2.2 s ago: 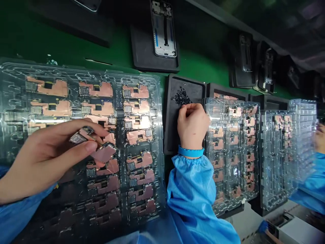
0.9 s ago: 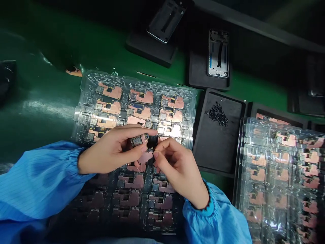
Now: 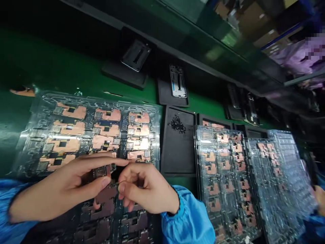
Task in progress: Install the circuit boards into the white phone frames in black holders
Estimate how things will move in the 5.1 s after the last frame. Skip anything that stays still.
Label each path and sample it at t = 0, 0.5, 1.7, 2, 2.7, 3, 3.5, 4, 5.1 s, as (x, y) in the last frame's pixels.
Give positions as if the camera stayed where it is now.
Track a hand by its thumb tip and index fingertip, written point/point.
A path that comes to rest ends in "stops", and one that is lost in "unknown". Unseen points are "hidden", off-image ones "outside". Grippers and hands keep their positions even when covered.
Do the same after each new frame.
copper-covered circuit board: (106, 182) (109, 172) (154, 202) (155, 200) (155, 210) (188, 174) (208, 150) (194, 149) (102, 148)
black holder with white phone frame: (131, 60) (131, 60) (131, 60) (131, 60) (131, 60) (131, 60) (165, 73) (98, 196) (86, 178)
small black part: (117, 184) (122, 171) hidden hidden hidden hidden hidden hidden hidden
left hand: (115, 173)/(124, 159) (113, 166)/(120, 156) (152, 191)/(177, 191) (153, 190)/(172, 182) (171, 190)/(160, 188) (170, 108)/(163, 110) (143, 91)/(141, 89) outside/(77, 223) (80, 232)/(99, 213)
right hand: (116, 188)/(120, 189) (125, 172)/(126, 175) (147, 232)/(167, 187) (150, 235)/(172, 189) outside/(164, 189) (211, 193)/(185, 158) (230, 151)/(209, 144) (216, 148)/(197, 142) (105, 160)/(98, 148)

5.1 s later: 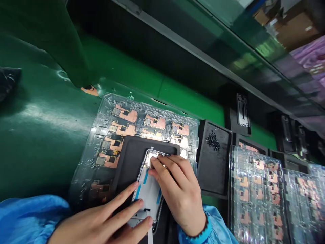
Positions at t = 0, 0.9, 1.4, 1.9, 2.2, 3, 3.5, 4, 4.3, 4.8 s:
copper-covered circuit board: (154, 160) (161, 165) (174, 110) (182, 76) (187, 52) (206, 64) stops
black holder with white phone frame: (146, 190) (153, 217) (182, 153) (203, 104) (191, 69) (200, 93) stops
copper-covered circuit board: hidden hidden hidden hidden hidden outside (155, 192) (150, 191) (148, 201) (146, 214)
small black part: hidden hidden hidden hidden hidden hidden (170, 187) (162, 187) (159, 197) hidden
left hand: (124, 235)/(147, 223) outside unknown
right hand: (154, 171)/(151, 159) (195, 179)/(186, 163) (213, 152)/(211, 154) (220, 152)/(212, 149) (216, 149)/(210, 147) (200, 164)/(213, 164) (175, 192)/(184, 199) (166, 191)/(175, 192) (161, 200)/(170, 196) (162, 214)/(167, 206)

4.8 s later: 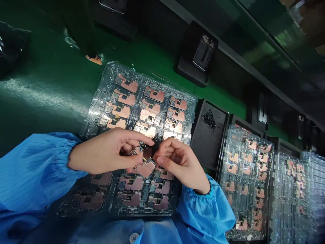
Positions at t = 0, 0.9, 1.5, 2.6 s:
copper-covered circuit board: (143, 161) (226, 129) (248, 135) (157, 132)
black holder with white phone frame: (114, 11) outside (158, 17) (147, 167)
left hand: (144, 158)/(155, 141) (157, 59)/(154, 47) (147, 68)/(150, 65) (133, 172)/(148, 172)
right hand: (156, 159)/(160, 156) (231, 131)/(223, 123) (260, 136)/(246, 129) (158, 142)/(155, 131)

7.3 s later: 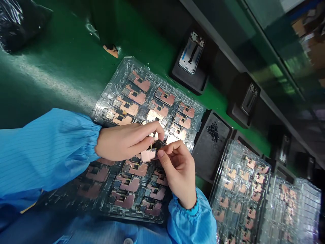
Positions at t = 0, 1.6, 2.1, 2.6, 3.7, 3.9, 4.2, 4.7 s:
copper-covered circuit board: (150, 148) (163, 161) (262, 158) (289, 176) (223, 160) (185, 155) (163, 138) (161, 136)
black holder with white phone frame: hidden outside outside outside (144, 183) (155, 191) (149, 170) (148, 167)
left hand: (154, 138)/(159, 140) (166, 151)/(170, 142) (196, 86)/(189, 82) (169, 52)/(169, 40) (151, 161)/(160, 148) (135, 180)/(148, 184) (129, 177)/(144, 185) (132, 180)/(145, 186)
right hand: (159, 150)/(166, 156) (177, 152)/(182, 152) (253, 155)/(245, 144) (268, 165)/(260, 150) (203, 153)/(208, 141) (170, 152)/(172, 142) (156, 148)/(155, 136) (156, 147)/(153, 134)

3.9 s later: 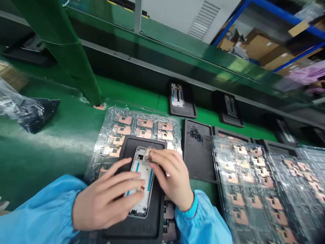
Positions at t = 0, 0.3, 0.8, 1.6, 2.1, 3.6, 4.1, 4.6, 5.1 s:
copper-covered circuit board: (150, 155) (142, 152) (140, 151) (139, 150) (139, 147) hidden (158, 81) stops
black holder with white phone frame: (140, 186) (135, 175) (132, 172) (131, 171) (131, 165) hidden (155, 91) stops
copper-covered circuit board: hidden hidden hidden hidden hidden hidden hidden (143, 149) (141, 170)
right hand: (154, 161)/(151, 153) (147, 163)/(142, 154) (145, 162)/(141, 153) (146, 164)/(141, 152) (147, 163)/(141, 152) (201, 142)/(199, 144) (201, 143)/(201, 144) (174, 155)/(170, 159) (149, 174)/(153, 166)

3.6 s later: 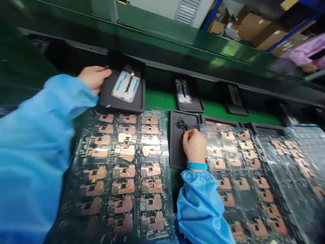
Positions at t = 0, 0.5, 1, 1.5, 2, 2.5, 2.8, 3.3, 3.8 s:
copper-covered circuit board: hidden hidden (119, 147) (119, 169) (118, 173) (117, 167) (144, 147) (165, 143) (167, 137)
black holder with white phone frame: (42, 46) (42, 46) (42, 46) (42, 46) (42, 46) (42, 46) (42, 46) (42, 46) (68, 59)
right hand: (186, 133)/(185, 134) (184, 134)/(185, 135) (151, 149)/(149, 154) (125, 172)/(131, 163) (124, 176)/(128, 167) (127, 165)/(134, 161) (144, 153)/(154, 143) (163, 139)/(163, 138) (168, 139)/(167, 131)

